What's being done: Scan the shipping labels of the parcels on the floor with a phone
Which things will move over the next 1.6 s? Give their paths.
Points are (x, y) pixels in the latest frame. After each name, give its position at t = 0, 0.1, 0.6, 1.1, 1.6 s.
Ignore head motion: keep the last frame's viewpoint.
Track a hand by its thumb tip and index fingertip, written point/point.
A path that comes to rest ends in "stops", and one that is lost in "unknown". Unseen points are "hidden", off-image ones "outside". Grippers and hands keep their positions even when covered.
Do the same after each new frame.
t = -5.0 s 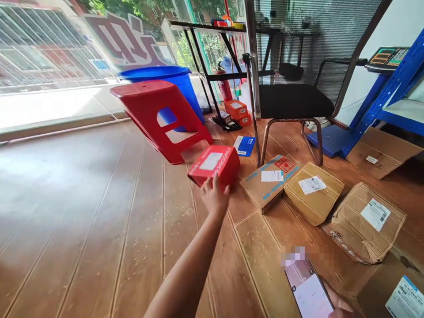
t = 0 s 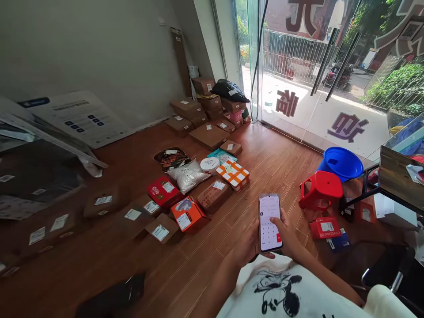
left hand: (260, 220)/(273, 214) (261, 220)/(272, 213) (259, 221)/(270, 212) (267, 233)/(267, 208) (277, 232)/(271, 210)
right hand: (269, 218)/(270, 211) (270, 216)/(270, 210) (278, 226)/(272, 214) (283, 229)/(274, 214) (280, 247)/(273, 215)

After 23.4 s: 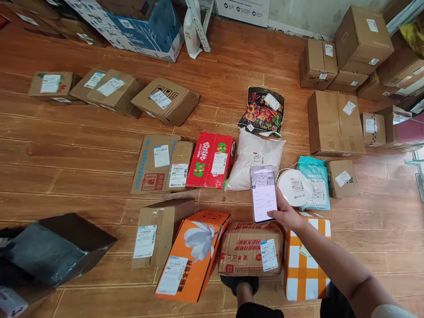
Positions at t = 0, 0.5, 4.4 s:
smartphone: (264, 193) (250, 224) (175, 227)
left hand: (269, 273)/(265, 246) (257, 274)/(252, 243) unknown
right hand: (266, 216)/(264, 186) (253, 252)/(249, 217) (167, 238)/(186, 220)

